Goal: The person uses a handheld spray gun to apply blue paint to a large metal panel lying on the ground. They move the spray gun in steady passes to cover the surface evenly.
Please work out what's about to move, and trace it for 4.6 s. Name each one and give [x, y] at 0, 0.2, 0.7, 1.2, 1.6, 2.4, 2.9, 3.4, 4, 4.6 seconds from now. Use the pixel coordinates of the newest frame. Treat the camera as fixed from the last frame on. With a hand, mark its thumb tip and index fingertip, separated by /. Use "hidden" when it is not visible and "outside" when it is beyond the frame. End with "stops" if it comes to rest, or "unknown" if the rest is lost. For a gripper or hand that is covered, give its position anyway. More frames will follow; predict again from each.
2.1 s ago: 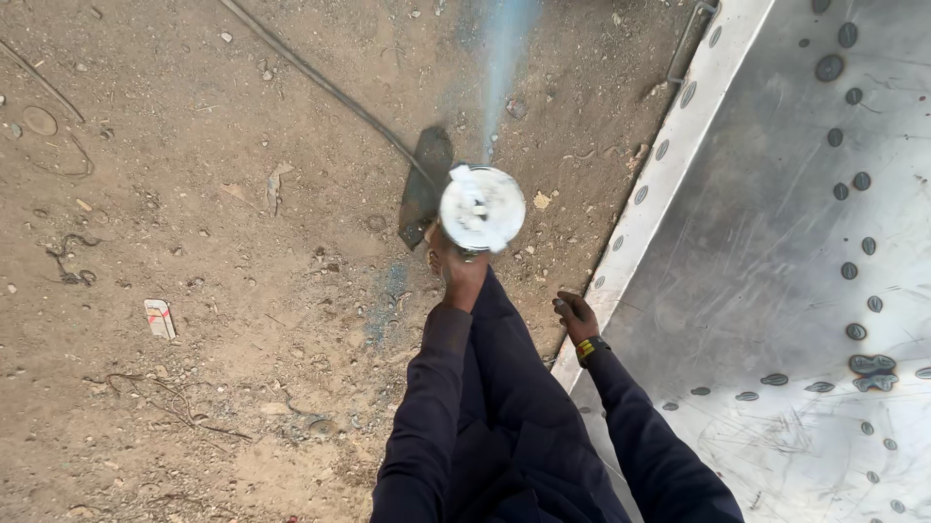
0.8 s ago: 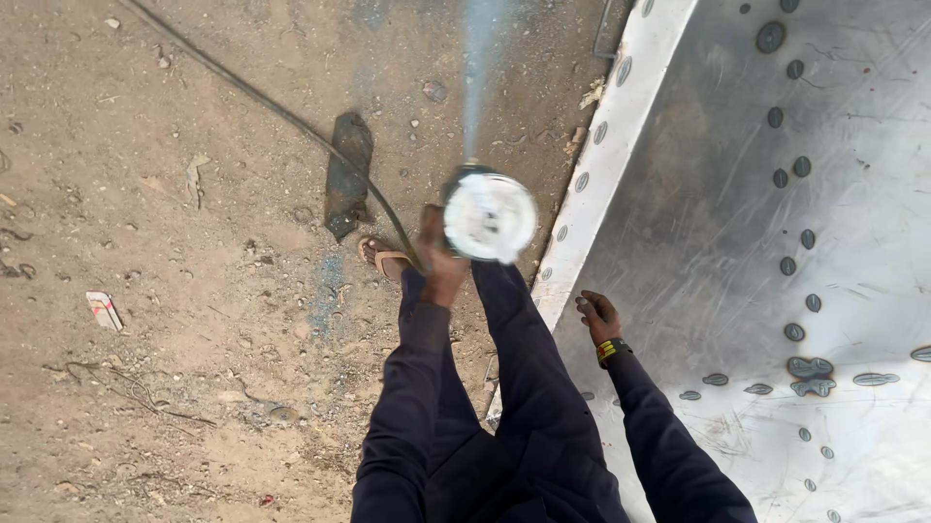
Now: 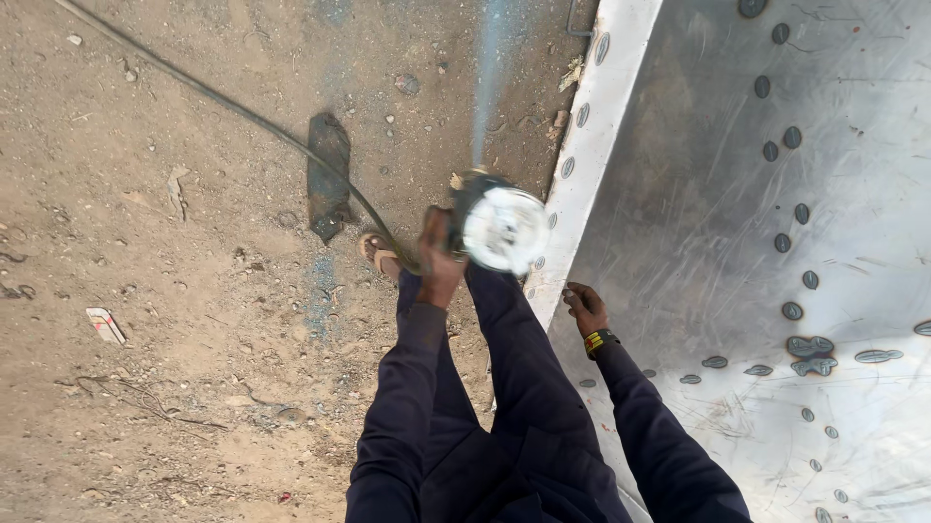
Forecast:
paint spray gun with metal cup: [496, 227] [401, 215] [505, 199] [316, 240] [525, 255] [201, 328] outside outside outside outside
dark rubber air hose: [276, 132] [229, 114] [278, 122] [203, 107] [269, 136] outside outside outside outside outside
left hand: [470, 236]/[451, 211] [438, 227]/[415, 206] [473, 219]/[462, 206] [395, 245]/[372, 230] [492, 254]/[474, 229] [242, 345]/[204, 322] [1, 377]/outside outside outside outside
right hand: [568, 293]/[567, 284] [566, 294]/[565, 286] [567, 295]/[567, 287] [561, 290]/[563, 281] [558, 284]/[565, 276] [527, 325]/[537, 304] [492, 341]/[507, 314] [448, 341]/[471, 309] [457, 252]/[475, 221] [475, 277]/[489, 264]

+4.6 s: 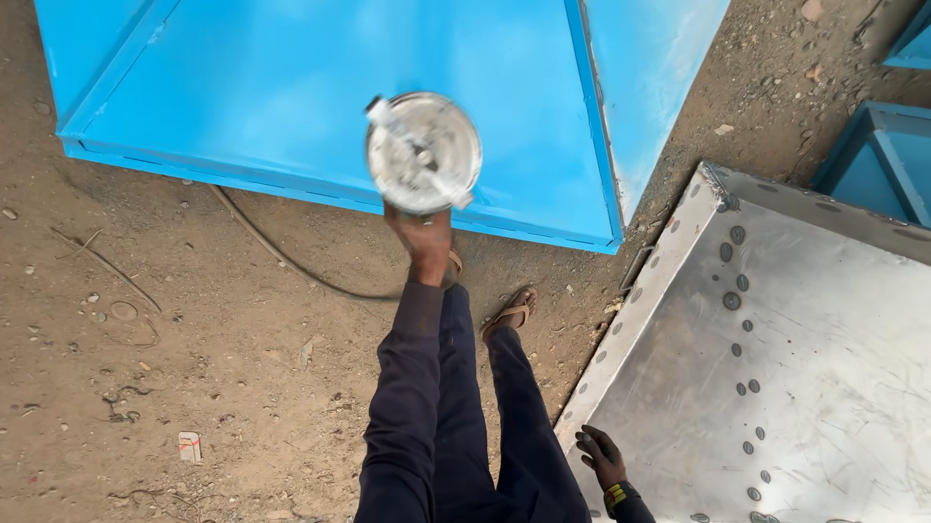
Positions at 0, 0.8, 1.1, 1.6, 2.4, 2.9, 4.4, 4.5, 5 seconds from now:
paint spray gun with metal cup: [423, 154] [480, 122] [494, 135] [425, 202] [301, 365] [341, 361] [496, 336] [576, 360] [656, 428]
dark rubber air hose: [298, 269] [298, 256] [296, 258] [287, 266] [293, 295] [294, 297] [397, 306] [413, 337] [438, 372]
left hand: [449, 194]/[415, 174] [501, 163]/[467, 137] [504, 166]/[471, 140] [461, 232]/[442, 215] [375, 331]/[358, 329] [411, 348]/[395, 341] [497, 373]/[492, 357] [534, 397]/[531, 375] [603, 464]/[601, 437]
right hand: [583, 428]/[580, 419] [584, 405]/[579, 397] [574, 393]/[568, 385] [563, 379]/[558, 373] [565, 376]/[561, 366] [577, 390]/[576, 376] [522, 415]/[533, 364] [520, 418]/[540, 363] [574, 426]/[581, 393]

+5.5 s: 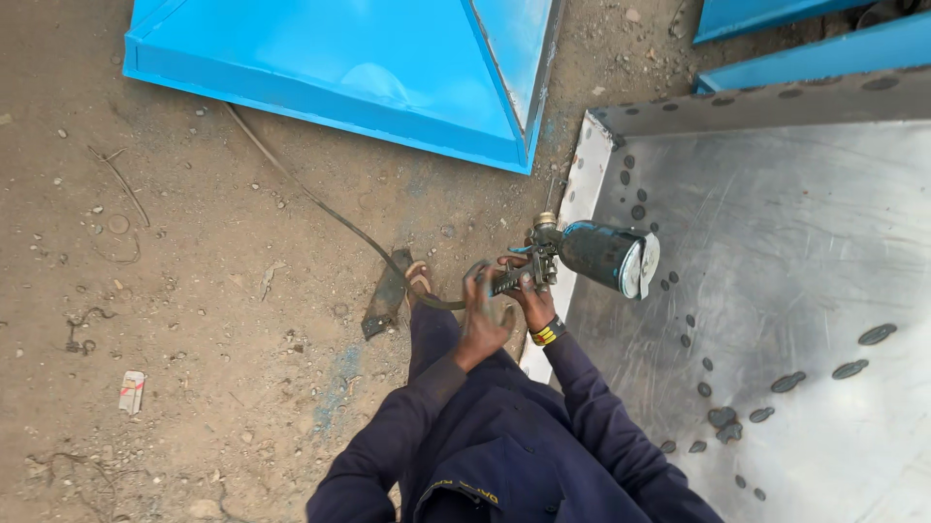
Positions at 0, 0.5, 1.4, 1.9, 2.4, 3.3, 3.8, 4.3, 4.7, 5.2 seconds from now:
paint spray gun with metal cup: [589, 254] [631, 259] [657, 291] [631, 315] [614, 331] [686, 387] [664, 301] [641, 227] [649, 275] [657, 236]
dark rubber air hose: [364, 237] [381, 243] [372, 270] [420, 244] [437, 289] [519, 308] [528, 255] [514, 230] [499, 240] [526, 225]
left hand: [507, 306]/[492, 264] [452, 312]/[452, 300] [549, 405]/[544, 395] [456, 283]/[451, 271] [492, 332]/[496, 314] [465, 342]/[456, 329] [494, 318]/[488, 306] [537, 318]/[528, 312] [525, 339]/[516, 335] [519, 341]/[509, 338]
right hand: [525, 274]/[515, 257] [547, 269]/[543, 269] [597, 313]/[598, 312] [590, 323]/[588, 322] [581, 361]/[578, 357] [639, 394]/[642, 390] [629, 297]/[634, 294] [602, 236]/[606, 239] [610, 283]/[614, 285] [619, 245]/[625, 247]

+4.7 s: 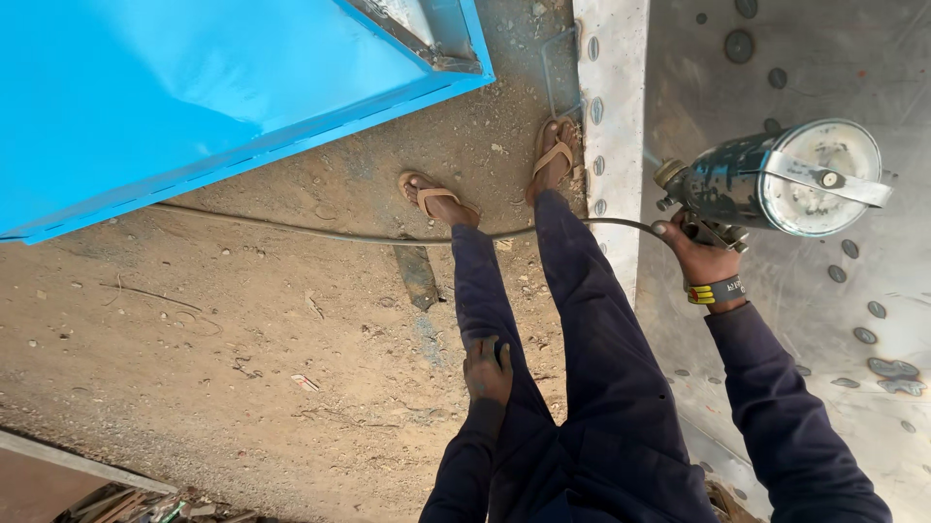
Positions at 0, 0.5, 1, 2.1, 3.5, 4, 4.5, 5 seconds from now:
paint spray gun with metal cup: [771, 183] [803, 92] [778, 168] [740, 274] [763, 202] [746, 157] [713, 196] [696, 214]
dark rubber air hose: [415, 241] [423, 239] [421, 240] [414, 244] [401, 256] [401, 261] [394, 264] [380, 264]
left hand: [506, 344]/[495, 336] [504, 340]/[493, 332] [504, 343]/[493, 334] [508, 343]/[497, 335] [513, 340]/[503, 332] [515, 341]/[505, 333] [520, 339]/[510, 331] [522, 336]/[513, 328]
right hand: [659, 224]/[671, 222] [667, 156]/[687, 152] [649, 216]/[664, 205] [650, 296]/[663, 287] [651, 243]/[669, 234] [620, 215]/[640, 209] [617, 244]/[638, 227] [598, 249]/[609, 228]

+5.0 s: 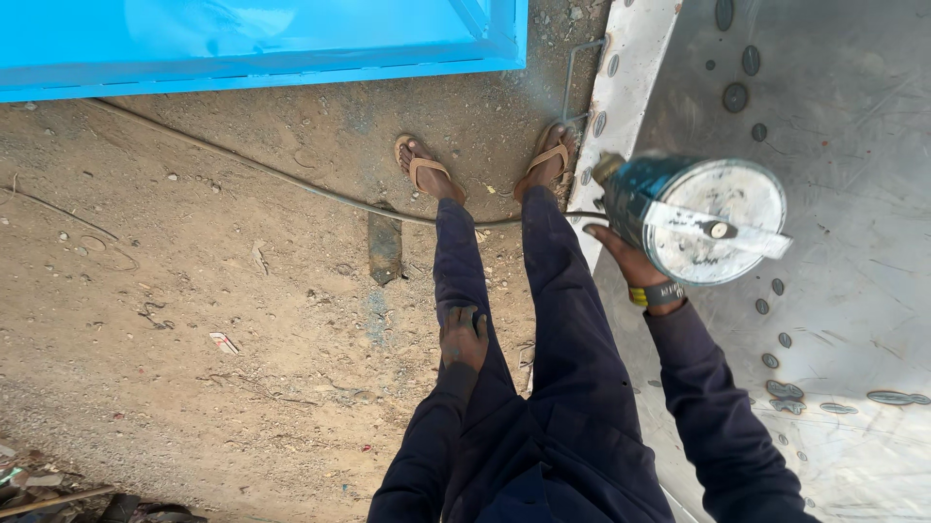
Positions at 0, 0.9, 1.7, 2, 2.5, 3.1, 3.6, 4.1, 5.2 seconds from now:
paint spray gun with metal cup: [687, 216] outside outside outside outside outside outside outside [274, 233]
dark rubber air hose: [364, 205] [355, 187] [353, 158] [335, 131] [366, 149] [348, 132] [321, 149] [307, 148] [502, 250]
left hand: [483, 317]/[474, 308] [491, 271]/[481, 258] [483, 235]/[475, 221] [484, 238]/[476, 224] [488, 235]/[480, 222] [481, 237]/[475, 225] [488, 233]/[482, 221] [491, 196]/[477, 176] [428, 221]/[427, 218]
right hand: [590, 234]/[602, 217] [588, 60]/[614, 47] [616, 41]/[638, 23] outside [630, 42]/[656, 13] outside [535, 53]/[570, 36] outside [535, 249]/[537, 224]

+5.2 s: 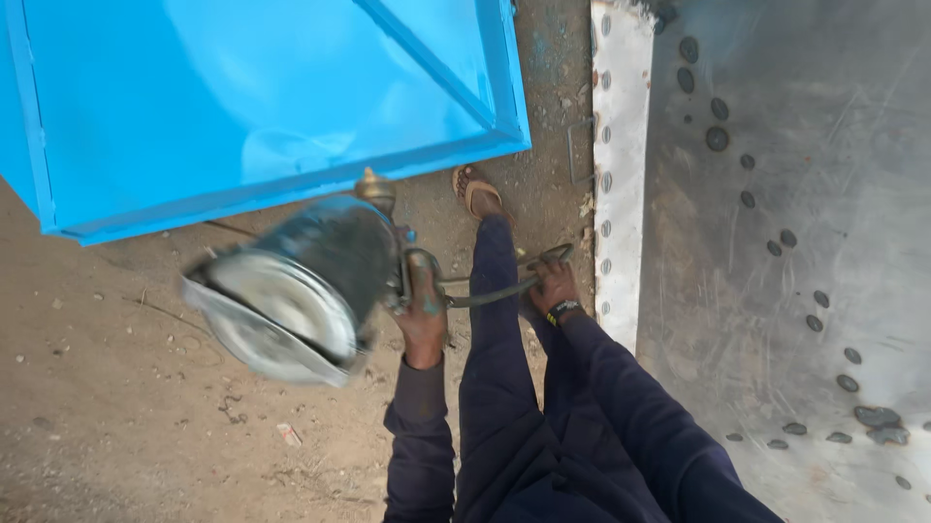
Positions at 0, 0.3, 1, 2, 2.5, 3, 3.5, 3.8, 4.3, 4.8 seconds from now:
paint spray gun with metal cup: [313, 283] [243, 243] [251, 210] [60, 21] [311, 160] [132, 110] [384, 243] [188, 215] [331, 276] [202, 233]
dark rubber air hose: [502, 292] [495, 306] [489, 299] [472, 258] [501, 328] [483, 278] [553, 351] [492, 292] [534, 343] [475, 316]
left hand: [427, 262]/[426, 261] [379, 232]/[364, 220] [367, 203]/[342, 202] [254, 53]/[233, 64] [392, 185]/[379, 190] [283, 123]/[261, 127] [442, 257]/[410, 250] [312, 199]/[296, 205] [407, 288]/[395, 283] [296, 240]/[280, 238]
right hand: [531, 288]/[529, 266] [521, 306]/[520, 291] [520, 306]/[523, 289] [513, 290]/[519, 265] [536, 327]/[540, 309] [530, 291]/[537, 270] [574, 340]/[576, 323] [538, 310]/[542, 281] [561, 333]/[561, 319] [504, 335]/[511, 310]

